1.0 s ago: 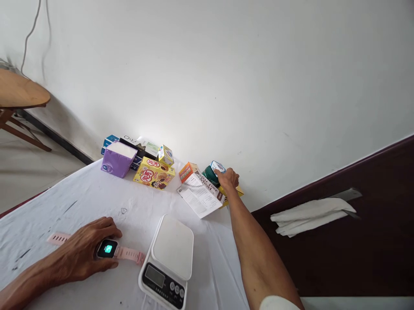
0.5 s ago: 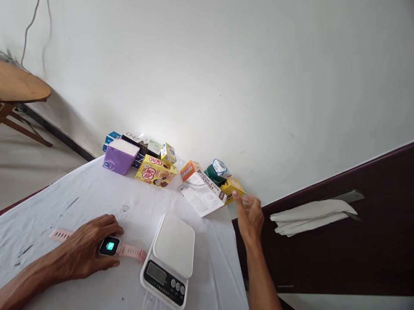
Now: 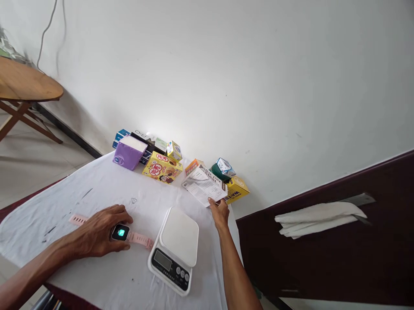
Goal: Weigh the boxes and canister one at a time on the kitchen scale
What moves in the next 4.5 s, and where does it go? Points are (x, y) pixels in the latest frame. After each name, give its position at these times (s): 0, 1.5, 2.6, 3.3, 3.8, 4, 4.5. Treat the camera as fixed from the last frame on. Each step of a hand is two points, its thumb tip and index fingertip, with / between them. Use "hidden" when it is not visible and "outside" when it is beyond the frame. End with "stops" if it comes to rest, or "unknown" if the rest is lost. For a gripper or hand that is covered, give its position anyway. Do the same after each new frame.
small yellow box: (174, 152) (184, 211) (212, 219) (247, 176) (241, 175) stops
left hand: (127, 243)/(131, 228) (120, 248)/(124, 237) (144, 200)/(138, 202) (143, 194)/(140, 197) stops
right hand: (210, 197)/(212, 197) (177, 217)/(186, 202) (212, 230)/(220, 217) (243, 176)/(251, 181) (237, 174)/(252, 177) (223, 163)/(233, 157) (167, 173)/(170, 166)

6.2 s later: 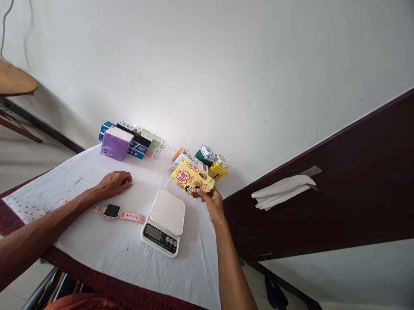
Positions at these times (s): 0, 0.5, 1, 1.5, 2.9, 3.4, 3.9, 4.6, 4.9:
yellow cookie box: (192, 179) (186, 177) stops
purple tissue pack: (116, 144) (116, 144) (116, 144) (114, 148) (192, 210) (219, 188) (209, 187) stops
right hand: (199, 189)/(201, 185) (193, 183)/(198, 182) (128, 155)/(139, 144) (107, 147)/(123, 138) (188, 218)/(198, 207) (210, 189)/(220, 193) (207, 191)/(219, 190) (135, 141)/(147, 132) (134, 140)/(141, 139)

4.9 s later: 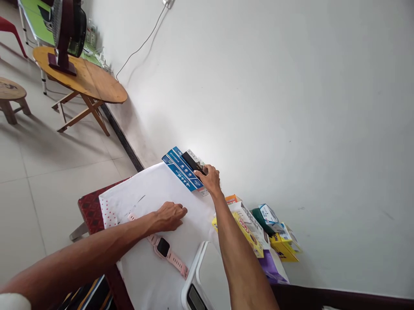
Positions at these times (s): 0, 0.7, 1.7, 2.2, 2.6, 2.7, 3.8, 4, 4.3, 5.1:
slim black box: (194, 163) (221, 261) outside outside outside stops
blue toothpaste box: (185, 167) (185, 167) (185, 167) (185, 167) (185, 167) (185, 167) (208, 190) (226, 237) (231, 291) outside
right hand: (195, 171)/(202, 171) (221, 274)/(228, 266) outside outside (268, 286)/(289, 287) (246, 246)/(259, 239) (208, 204)/(217, 201) (226, 253)/(237, 248) (228, 306)/(238, 299) outside

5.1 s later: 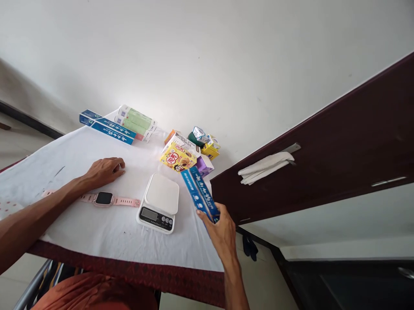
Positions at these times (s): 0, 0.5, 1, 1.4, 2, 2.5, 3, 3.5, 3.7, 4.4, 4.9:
blue toothpaste box: (201, 195) (215, 202) (216, 205) (215, 212) (213, 215) stops
blue toothpaste box: (107, 127) (107, 127) (107, 127) (107, 127) (107, 127) (102, 130) (105, 135) (142, 156) (162, 184) (167, 198) (232, 214)
right hand: (199, 208)/(209, 204) (211, 210)/(221, 207) (210, 211)/(216, 206) (207, 214)/(216, 213) (197, 186)/(207, 180) (115, 140)/(120, 130) (109, 142)/(116, 134) (149, 162)/(158, 156) (169, 190)/(178, 184) (173, 210)/(180, 193) (229, 214)/(241, 208)

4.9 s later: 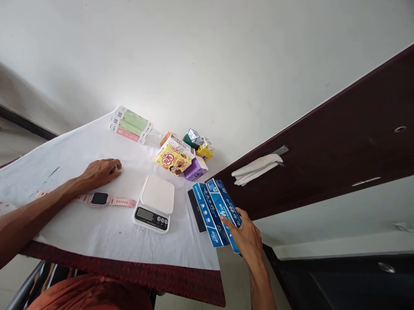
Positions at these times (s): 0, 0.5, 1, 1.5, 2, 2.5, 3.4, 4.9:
green toothbrush pack: (135, 120) (135, 120) (135, 120) (134, 122) (134, 124) (154, 173) (183, 208) (185, 227)
right hand: (223, 213)/(234, 207) (215, 211)/(226, 206) (208, 187)/(219, 181) (131, 135)/(141, 121) (131, 129)/(137, 123) (153, 180)/(160, 171) (182, 217)/(193, 208) (161, 184)/(170, 179)

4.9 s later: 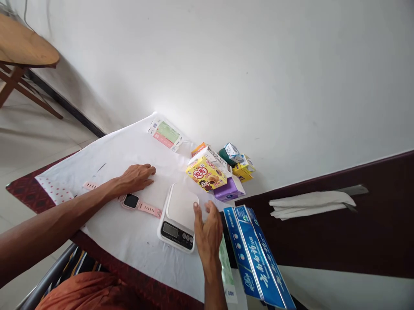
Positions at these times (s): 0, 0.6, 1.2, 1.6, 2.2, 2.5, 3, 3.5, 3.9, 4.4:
green toothbrush pack: (168, 132) (167, 132) (181, 167) (188, 209) (190, 212) (232, 239) (229, 247) (232, 254) hidden hidden
right hand: (196, 202)/(204, 196) (169, 139)/(175, 132) (186, 177)/(194, 169) (191, 223)/(202, 213) (192, 227)/(203, 213) (228, 251)/(245, 243) (227, 259)/(242, 252) (178, 174)/(183, 165) (165, 144)/(173, 139) (163, 150)/(169, 153)

